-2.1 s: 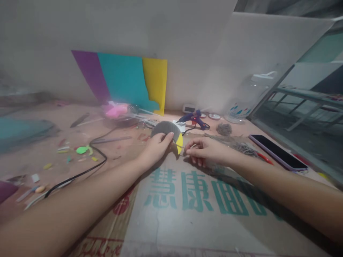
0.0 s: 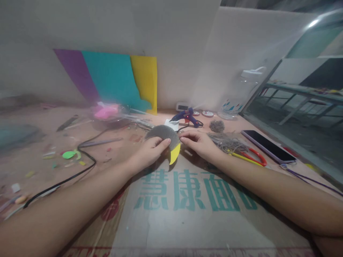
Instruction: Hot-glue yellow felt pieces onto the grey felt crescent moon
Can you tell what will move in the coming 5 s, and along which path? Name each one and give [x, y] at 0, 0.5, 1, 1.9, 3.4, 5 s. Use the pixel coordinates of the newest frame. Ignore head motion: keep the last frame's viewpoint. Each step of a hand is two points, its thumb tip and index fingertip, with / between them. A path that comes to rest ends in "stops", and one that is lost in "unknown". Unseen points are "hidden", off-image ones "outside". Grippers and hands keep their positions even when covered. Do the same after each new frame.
left hand: [170, 139]/[165, 153] [171, 139]/[165, 144] [173, 148]/[172, 139] [172, 140]/[168, 141] [173, 143]/[168, 150] [171, 140]/[166, 147]

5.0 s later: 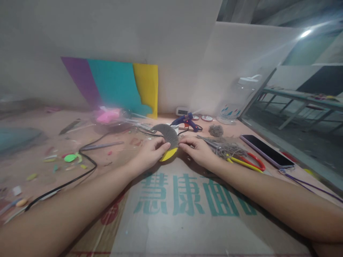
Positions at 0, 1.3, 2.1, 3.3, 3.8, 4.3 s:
grey and yellow crescent moon: [171, 137] [171, 139] hidden [167, 137] [164, 135] [169, 139]
grey twine strand: [181, 144] [179, 147] [179, 146] [182, 141] [183, 151] [183, 151]
right hand: [179, 144]/[176, 147] [178, 146]/[177, 147] [179, 145]/[176, 147] [184, 140]/[180, 140] [200, 127]/[199, 125] [206, 132]/[205, 129]

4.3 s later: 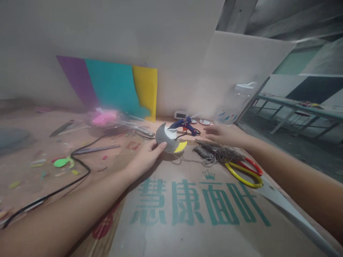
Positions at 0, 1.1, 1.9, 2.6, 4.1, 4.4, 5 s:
blue hot glue gun: [184, 124] [196, 116] [201, 155] [200, 155] [199, 154] [200, 153] [201, 151]
right hand: [205, 137]/[203, 133] [192, 125]/[190, 127] [194, 161]/[198, 162] [192, 160]/[197, 162] [190, 160]/[197, 162] [193, 157]/[197, 159] [193, 155]/[197, 158]

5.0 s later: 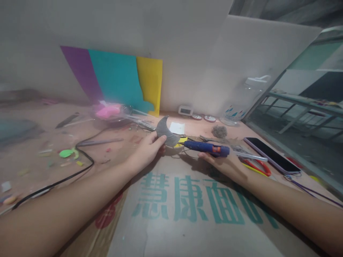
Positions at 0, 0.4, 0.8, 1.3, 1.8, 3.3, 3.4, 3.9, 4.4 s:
blue hot glue gun: [206, 148] [208, 146] [208, 144] [234, 118] [195, 114] [192, 120] stops
grey twine strand: [183, 153] [183, 153] [183, 153] [183, 153] [183, 153] [183, 153] [182, 145] [180, 150] [187, 142]
right hand: [198, 151]/[202, 154] [199, 151]/[200, 151] [199, 149]/[200, 147] [222, 121]/[214, 132] [193, 121]/[194, 120] [215, 161]/[210, 166] [187, 146]/[185, 150] [180, 151]/[176, 151] [188, 142]/[187, 142]

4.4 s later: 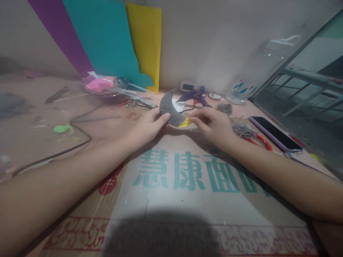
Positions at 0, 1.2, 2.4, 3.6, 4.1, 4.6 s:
grey and yellow crescent moon: [173, 116] [175, 118] [180, 125] [181, 126] [176, 124] [176, 118]
grey twine strand: [189, 119] [190, 124] [190, 122] [192, 122] [191, 125] [187, 128]
left hand: [170, 115]/[171, 118] [171, 107]/[167, 122] [180, 124]/[178, 114] [176, 121]/[175, 116] [172, 114]/[177, 112] [171, 110]/[168, 95]
right hand: [190, 119]/[189, 118] [188, 125]/[189, 127] [188, 123]/[187, 124] [206, 101]/[203, 106] [194, 117]/[197, 131] [180, 128]/[188, 140]

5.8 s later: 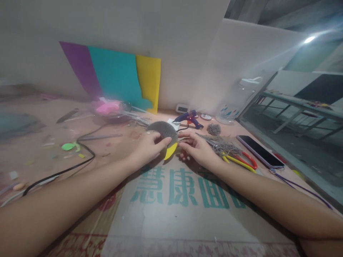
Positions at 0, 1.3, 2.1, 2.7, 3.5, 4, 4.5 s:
grey twine strand: [180, 141] [187, 140] [185, 139] [185, 147] [181, 143] [182, 143] [182, 140]
left hand: [171, 138]/[160, 147] [172, 139]/[163, 148] [171, 141]/[163, 148] [172, 143]/[167, 148] [171, 140]/[163, 148] [173, 143]/[166, 152] [172, 141]/[162, 149]
right hand: [178, 144]/[177, 138] [190, 132]/[189, 132] [188, 140]/[189, 136] [189, 139]/[189, 136] [179, 145]/[177, 140] [179, 143]/[182, 147] [184, 138]/[182, 140]

